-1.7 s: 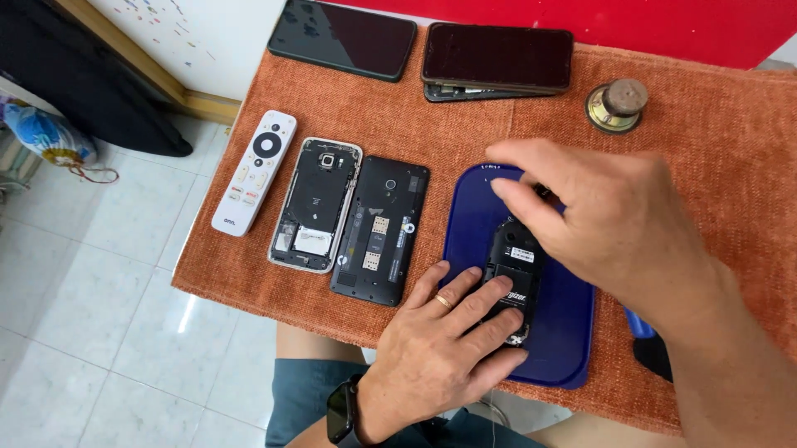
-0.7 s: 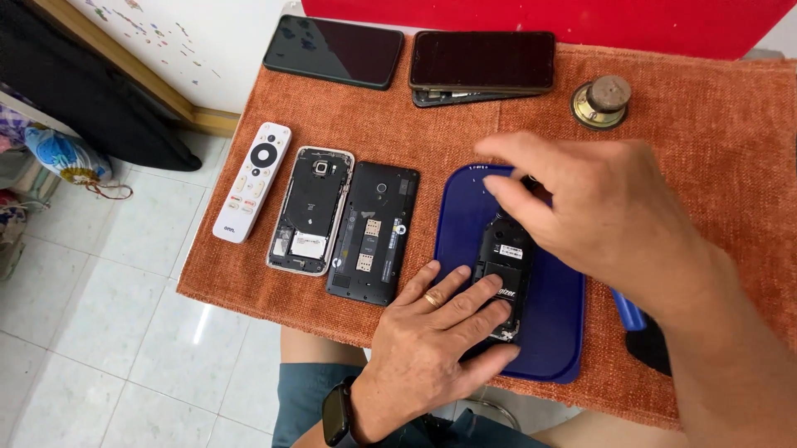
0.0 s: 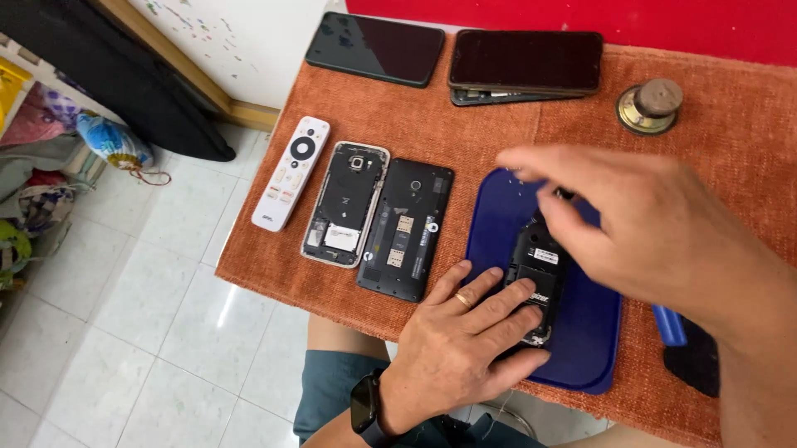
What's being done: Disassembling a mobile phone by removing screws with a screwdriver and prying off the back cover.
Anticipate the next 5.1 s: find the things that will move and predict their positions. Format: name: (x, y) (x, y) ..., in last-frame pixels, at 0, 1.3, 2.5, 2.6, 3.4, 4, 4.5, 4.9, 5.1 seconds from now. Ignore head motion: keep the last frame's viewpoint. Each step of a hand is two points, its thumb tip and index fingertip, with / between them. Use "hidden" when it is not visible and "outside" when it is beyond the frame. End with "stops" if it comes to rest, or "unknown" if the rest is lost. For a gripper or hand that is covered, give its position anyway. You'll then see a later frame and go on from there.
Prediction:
right hand: (548, 198)/(502, 155) (529, 177)/(529, 154) (546, 197)/(507, 140) (530, 177)/(523, 144) (543, 187)/(519, 140) (516, 206)/(538, 123) (554, 188)/(514, 135) (548, 194)/(509, 148) (542, 191)/(511, 149)

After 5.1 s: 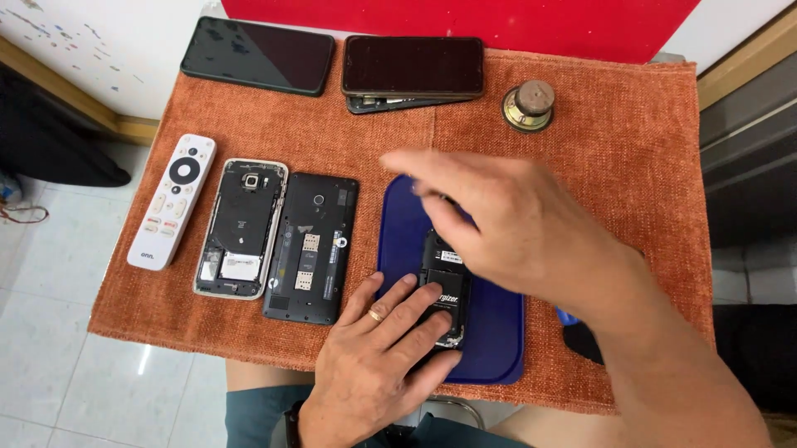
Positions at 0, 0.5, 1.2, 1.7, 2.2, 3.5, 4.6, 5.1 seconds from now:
right hand: (426, 198)/(387, 159) (411, 195)/(398, 147) (426, 164)/(426, 171) (433, 198)/(382, 158) (430, 185)/(396, 159) (428, 170)/(416, 160) (436, 207)/(386, 167) (427, 196)/(398, 170)

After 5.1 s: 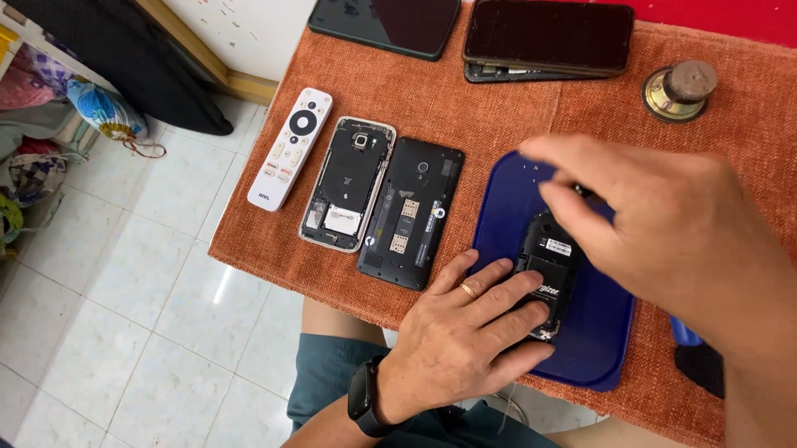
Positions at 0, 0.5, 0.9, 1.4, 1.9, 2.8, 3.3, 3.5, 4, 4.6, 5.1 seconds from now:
black precision screwdriver: (582, 190) (598, 182) hidden hidden hidden (577, 190) (591, 184) (582, 188) (590, 184) (599, 179) (593, 185)
right hand: (557, 179)/(531, 146) (582, 172)/(539, 136) (582, 181)/(523, 140) (573, 177)/(521, 126) (542, 153)/(557, 122) (555, 191)/(514, 141) (569, 174)/(536, 140) (552, 178)/(535, 143) (587, 189)/(530, 128) (574, 171)/(540, 122) (553, 178)/(546, 131)

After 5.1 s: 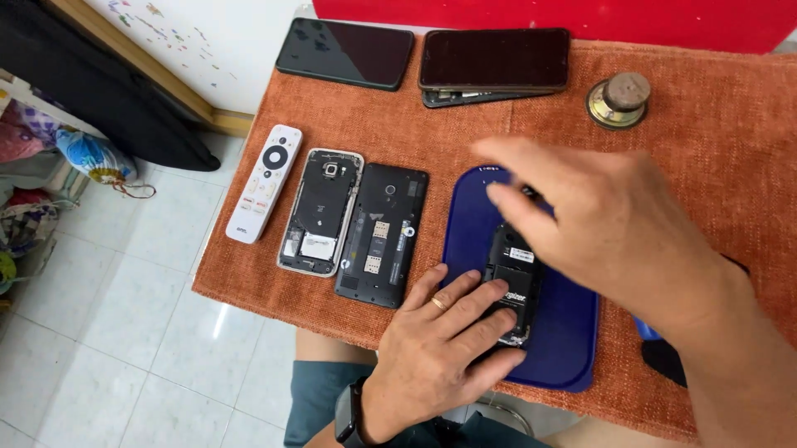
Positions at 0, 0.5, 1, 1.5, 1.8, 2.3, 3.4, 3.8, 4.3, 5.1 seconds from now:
right hand: (495, 189)/(481, 147) (521, 204)/(460, 152) (513, 169)/(495, 142) (497, 195)/(475, 137) (493, 196)/(477, 140) (516, 196)/(466, 146) (494, 172)/(513, 146) (504, 173)/(498, 145) (489, 196)/(477, 145) (524, 198)/(464, 166)

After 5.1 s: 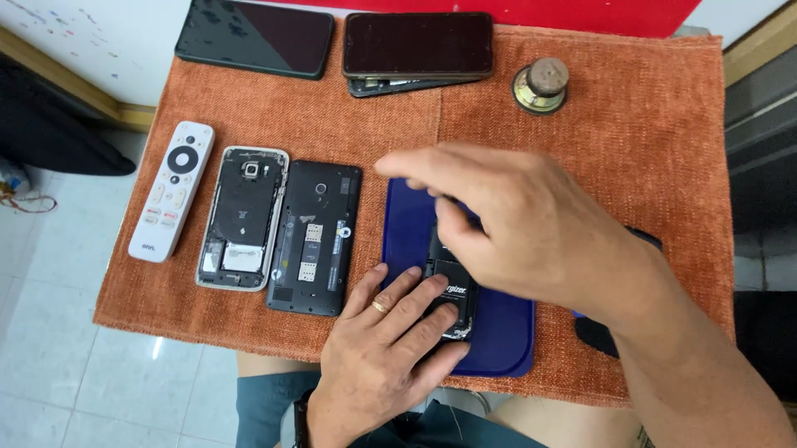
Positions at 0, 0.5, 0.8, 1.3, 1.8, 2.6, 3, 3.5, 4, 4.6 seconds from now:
black precision screwdriver: (448, 199) (459, 185) (457, 182) (455, 192) (462, 184) (456, 190) stops
right hand: (448, 194)/(382, 165) (437, 168)/(404, 138) (428, 173)/(409, 127) (429, 195)/(394, 130) (450, 182)/(397, 124) (449, 184)/(391, 135) (443, 171)/(413, 137) (434, 168)/(413, 138) (437, 193)/(399, 128) (427, 198)/(397, 124)

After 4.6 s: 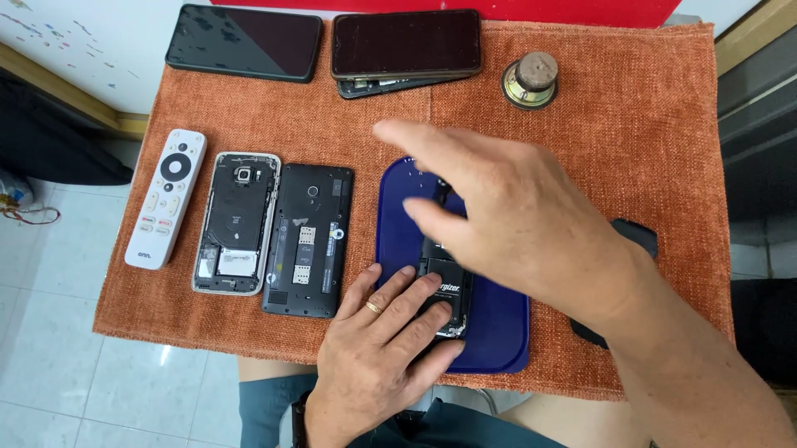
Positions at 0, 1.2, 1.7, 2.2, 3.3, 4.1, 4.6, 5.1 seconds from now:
black precision screwdriver: (442, 190) (498, 113) (504, 109) (596, 119) (519, 348) hidden hidden hidden
left hand: (466, 341)/(448, 311) (422, 257)/(416, 218) (459, 169)/(455, 171) (407, 137)/(400, 142) (443, 341)/(434, 290) stops
right hand: (412, 197)/(378, 124) (494, 111)/(451, 42) (498, 102)/(460, 28) (547, 94)/(568, 13) (492, 326)/(502, 295) (454, 352)/(422, 334) (456, 342)/(417, 327) (425, 351)/(428, 339)

